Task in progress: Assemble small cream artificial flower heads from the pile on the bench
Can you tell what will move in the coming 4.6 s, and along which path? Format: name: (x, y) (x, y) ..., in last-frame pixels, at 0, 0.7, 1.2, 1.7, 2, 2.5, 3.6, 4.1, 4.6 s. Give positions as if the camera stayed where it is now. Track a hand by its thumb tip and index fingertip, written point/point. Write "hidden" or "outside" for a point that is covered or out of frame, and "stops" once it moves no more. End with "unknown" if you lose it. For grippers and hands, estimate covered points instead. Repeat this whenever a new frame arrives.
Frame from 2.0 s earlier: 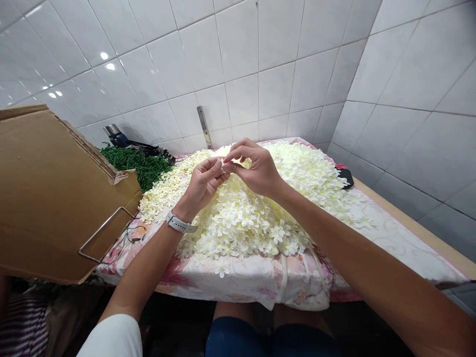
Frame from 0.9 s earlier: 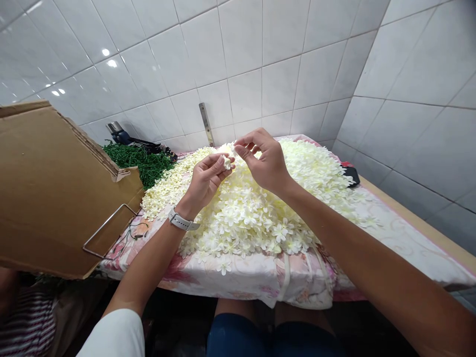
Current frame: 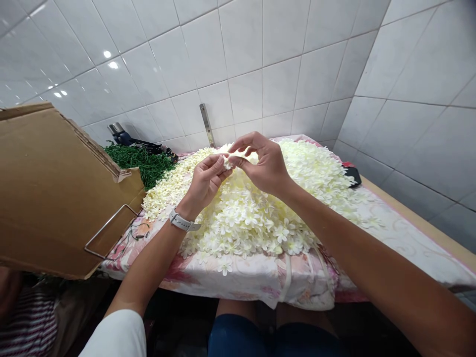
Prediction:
right hand: (230, 158)/(233, 152) (236, 152)/(242, 151) (231, 161)/(238, 163) (232, 158)/(240, 160) (233, 157)/(243, 156) (227, 158)/(243, 158) (237, 150)/(243, 153) (227, 162)/(236, 159) (232, 155)/(237, 152)

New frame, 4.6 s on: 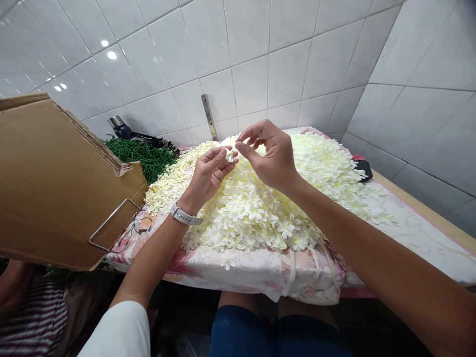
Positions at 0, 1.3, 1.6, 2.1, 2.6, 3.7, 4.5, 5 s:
small cream artificial flower head: (230, 156) (235, 160) (236, 160) (237, 159) (238, 160) (238, 158) (238, 159) (244, 158)
left hand: (229, 150)/(230, 149) (234, 154)/(232, 156) (235, 155)/(233, 157) (236, 155)/(235, 155) (236, 155)/(236, 154) (236, 155)/(234, 155) (235, 158)/(233, 154) (245, 161)/(241, 158)
right hand: (236, 147)/(241, 144) (234, 154)/(243, 150) (238, 154)/(247, 153) (244, 153)/(252, 154) (242, 139)/(258, 144) (239, 150)/(255, 153) (238, 146)/(259, 151) (243, 148)/(261, 155)

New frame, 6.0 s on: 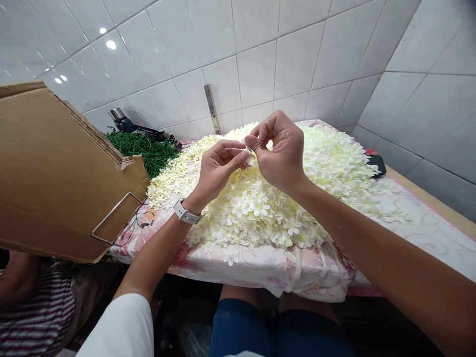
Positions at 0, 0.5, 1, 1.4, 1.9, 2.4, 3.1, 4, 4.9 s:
small cream artificial flower head: (249, 154) (247, 154) (246, 156) (250, 156) (247, 156) (245, 154) (240, 147) (237, 143) (226, 144)
left hand: (249, 155)/(244, 150) (248, 153)/(243, 152) (251, 155)/(244, 155) (252, 154)/(245, 151) (250, 151)/(244, 152) (248, 150)/(242, 151) (242, 144)/(237, 145) (240, 148)/(230, 142) (230, 141)/(220, 139)
right hand: (240, 136)/(261, 142) (242, 136)/(261, 141) (243, 139)/(260, 141) (246, 137)/(255, 144) (247, 139)/(258, 145) (253, 125)/(264, 132) (245, 134)/(257, 124) (233, 144)/(248, 140) (235, 143)/(243, 133)

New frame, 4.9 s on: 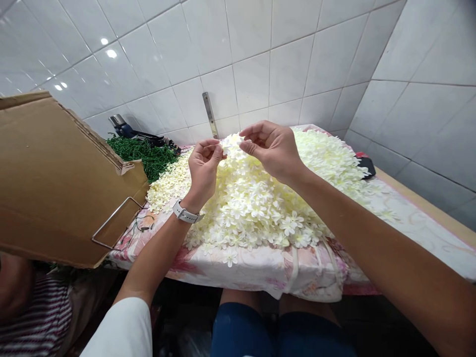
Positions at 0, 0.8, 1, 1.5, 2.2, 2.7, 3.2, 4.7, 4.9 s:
small cream artificial flower head: (224, 149) (228, 148) (230, 147) (231, 152) (231, 152) (232, 155) (233, 151) (230, 149) (226, 148)
left hand: (227, 146)/(218, 144) (229, 147)/(221, 145) (232, 149)/(225, 145) (233, 151)/(219, 148) (228, 147)/(227, 153) (232, 150)/(229, 155) (231, 150)/(230, 148) (232, 152)/(221, 152) (225, 149)/(217, 149)
right hand: (232, 148)/(239, 139) (229, 150)/(240, 150) (229, 151)/(249, 144) (229, 159)/(251, 145) (232, 158)/(251, 144) (228, 162)/(245, 151) (231, 159)/(247, 148) (229, 158)/(230, 147) (236, 149)/(237, 145)

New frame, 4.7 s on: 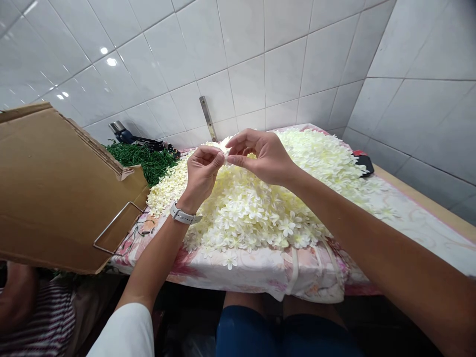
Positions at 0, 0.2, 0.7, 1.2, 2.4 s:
left hand: (227, 156)/(217, 155) (220, 152)/(213, 152) (162, 136)/(172, 145) (187, 180)/(185, 182) (255, 329)/(262, 329)
right hand: (225, 161)/(226, 150) (232, 152)/(233, 148) (249, 139)/(243, 139) outside (253, 291)/(250, 301)

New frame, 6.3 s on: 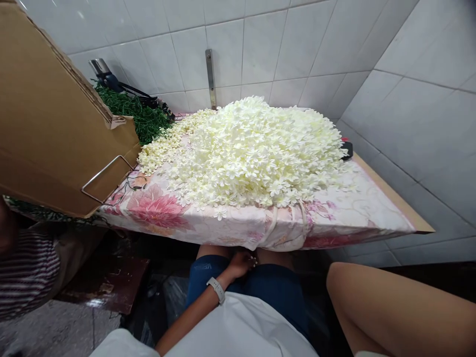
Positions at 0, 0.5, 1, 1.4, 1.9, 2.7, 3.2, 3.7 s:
small cream artificial flower head: (254, 260) (243, 251) (246, 249) (248, 251) stops
left hand: (257, 258)/(255, 259) (248, 249)/(246, 256) (247, 247)/(244, 250) (247, 250)/(247, 252) (249, 256)/(246, 256) (251, 247)/(247, 253) (256, 257)/(249, 259) (253, 251)/(249, 255)

